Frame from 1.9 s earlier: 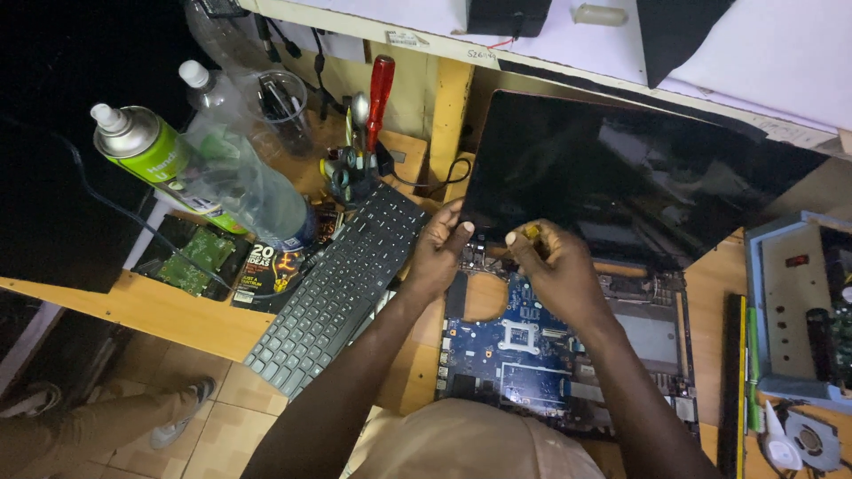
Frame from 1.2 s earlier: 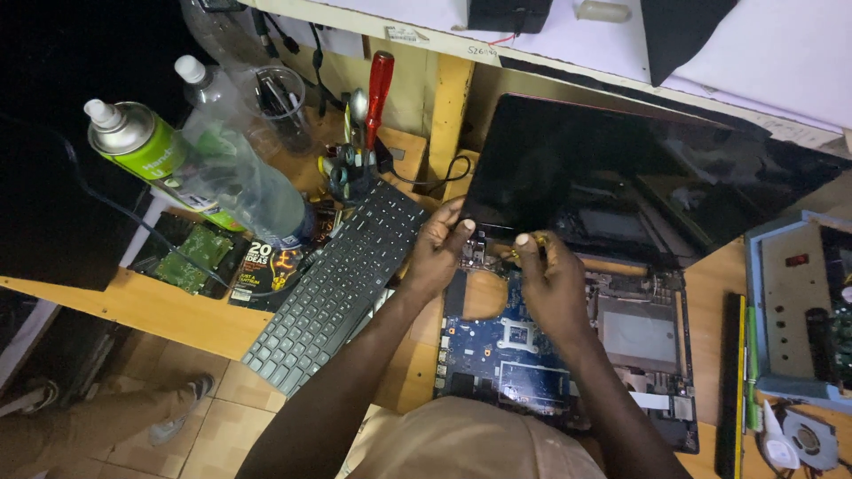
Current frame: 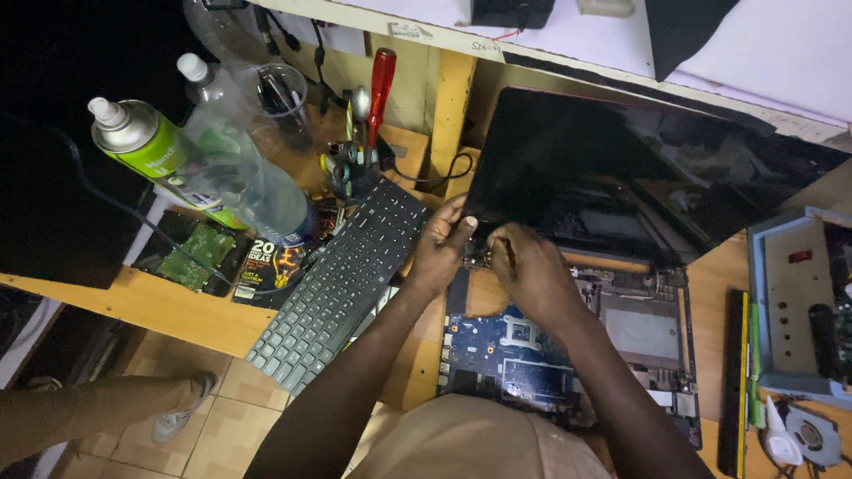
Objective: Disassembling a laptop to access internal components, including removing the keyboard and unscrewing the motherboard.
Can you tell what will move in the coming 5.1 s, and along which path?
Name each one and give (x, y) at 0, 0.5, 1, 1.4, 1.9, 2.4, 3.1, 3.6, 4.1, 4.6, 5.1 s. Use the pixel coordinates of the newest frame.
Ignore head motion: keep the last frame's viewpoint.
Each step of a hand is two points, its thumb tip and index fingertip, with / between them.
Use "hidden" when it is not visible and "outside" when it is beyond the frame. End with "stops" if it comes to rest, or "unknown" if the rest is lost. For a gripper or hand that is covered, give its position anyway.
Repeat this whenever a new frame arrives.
small yellow and black screwdriver: (509, 253) (547, 255) (749, 301) hidden hidden hidden hidden hidden hidden (571, 311) (510, 281)
left hand: (476, 216)/(481, 191) (476, 221)/(480, 195) (480, 226)/(467, 204) (477, 231)/(478, 207) (484, 229)/(484, 203) (483, 222)/(484, 197) (492, 221)/(496, 195) (471, 211)/(486, 196) (472, 212)/(485, 204) (474, 209)/(489, 198) (466, 211)/(481, 200)
right hand: (495, 242)/(492, 247) (559, 246)/(550, 261) (758, 295)/(746, 300) (741, 266)/(727, 261) (748, 268)/(723, 254) (742, 275)/(720, 266) (726, 276)/(711, 275) (721, 272)/(710, 267) (709, 273)/(701, 269) (545, 295)/(551, 290) (502, 295)/(513, 284)

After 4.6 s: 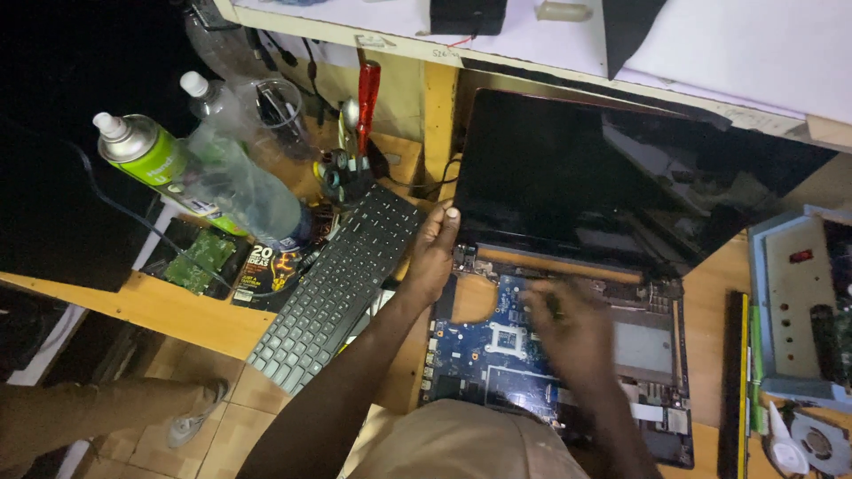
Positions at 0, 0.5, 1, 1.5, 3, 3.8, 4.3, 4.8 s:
small yellow and black screwdriver: (555, 307) (497, 279) (510, 280) (525, 281) (497, 274) (498, 271) (499, 270) (488, 270)
right hand: (529, 292)/(536, 287) (488, 292)/(500, 282) (489, 292)/(505, 274) (516, 283)/(510, 273) (485, 273)/(481, 256) (475, 273)/(479, 265) (488, 269)/(478, 271) (476, 269)/(479, 267)

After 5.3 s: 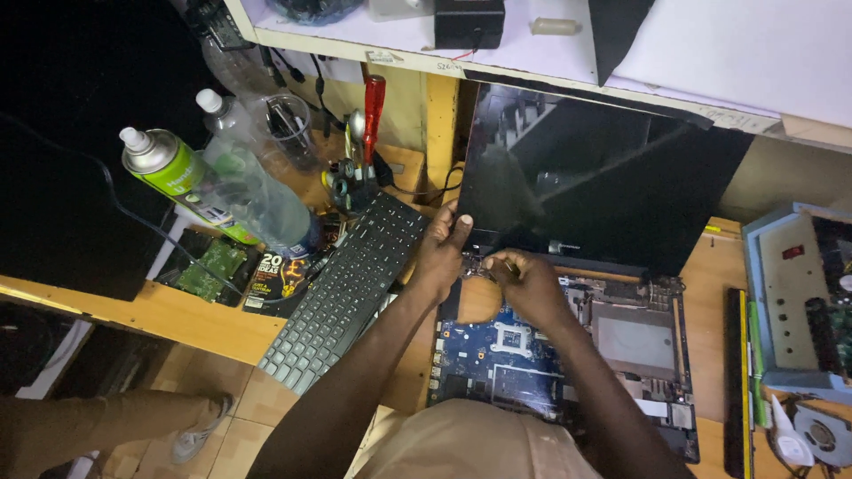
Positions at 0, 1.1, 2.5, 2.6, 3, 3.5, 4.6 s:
small yellow and black screwdriver: (510, 269) (500, 267) (508, 279) (520, 277) (530, 278) (527, 278) (512, 274)
right hand: (491, 265)/(488, 264) (483, 267)/(478, 268) (489, 279)/(489, 270) (500, 268)/(501, 269) (506, 272)/(512, 268) (515, 272)/(526, 267) (505, 271)/(497, 271)

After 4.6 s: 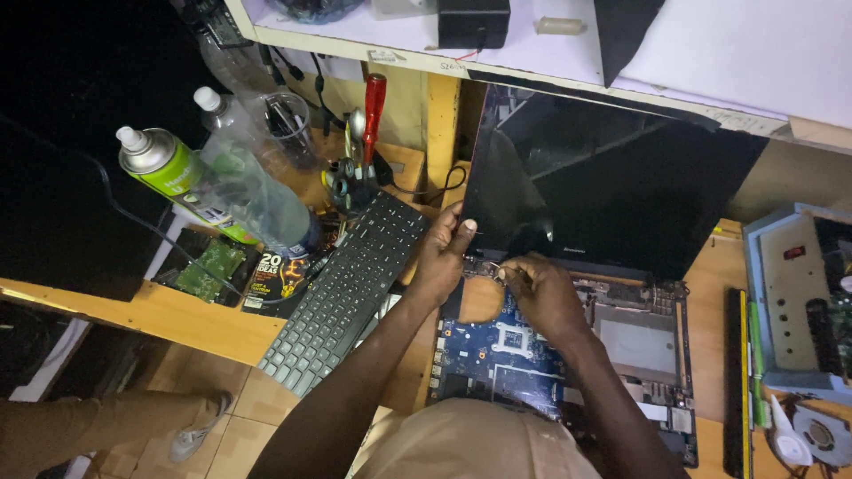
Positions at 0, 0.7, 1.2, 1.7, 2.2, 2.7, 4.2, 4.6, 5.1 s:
small yellow and black screwdriver: (514, 274) (504, 272) (503, 276) (500, 272) (482, 281) (515, 298) (501, 288) stops
right hand: (507, 271)/(499, 271) (504, 272)/(498, 274) (500, 276)/(497, 275) (486, 273)/(495, 266) (467, 281)/(472, 275) (511, 303)/(504, 296) (495, 292)/(499, 280) (493, 295)/(505, 279) (494, 291)/(508, 272)

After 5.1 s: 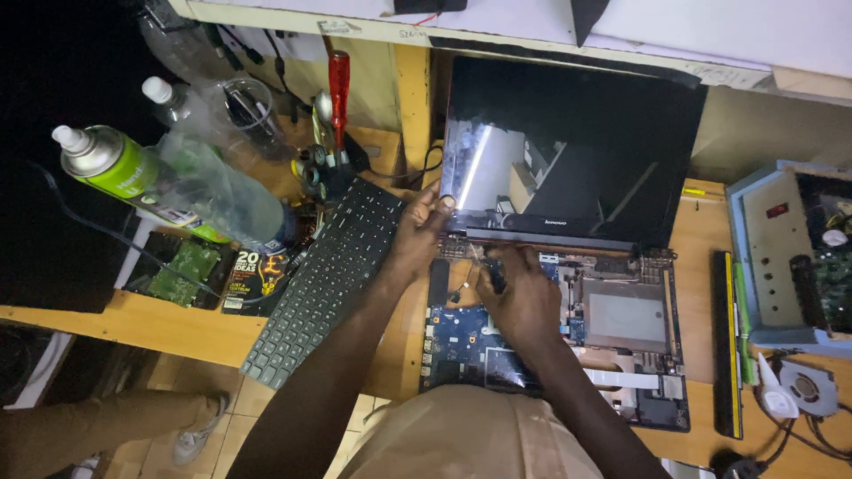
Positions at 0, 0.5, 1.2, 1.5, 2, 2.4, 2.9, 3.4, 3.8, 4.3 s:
small yellow and black screwdriver: (487, 269) (492, 257) (496, 268) (489, 266) (480, 258) (492, 260) (484, 256) (486, 262) (495, 257) (510, 263)
right hand: (479, 274)/(492, 254) (487, 255)/(487, 251) (489, 266)/(482, 259) (484, 264)/(474, 259) (479, 266)/(482, 259) (486, 263)/(481, 249) (480, 254)/(475, 254) (479, 258)/(495, 262) (484, 259)/(497, 259) (495, 261)/(492, 254)

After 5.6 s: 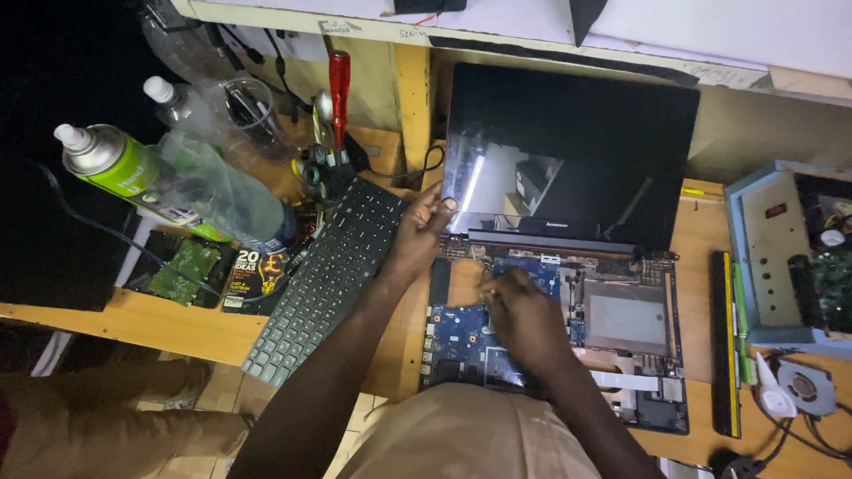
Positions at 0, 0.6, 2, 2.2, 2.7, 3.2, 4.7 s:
small yellow and black screwdriver: (491, 294) (515, 263) (489, 256) (496, 264) (520, 262) (629, 335) hidden
right hand: (490, 299)/(485, 293) (494, 258)/(496, 255) (487, 266)/(493, 252) (487, 265)/(492, 262) (504, 252)/(500, 249) (613, 331)/(613, 331) (586, 442)/(579, 418)

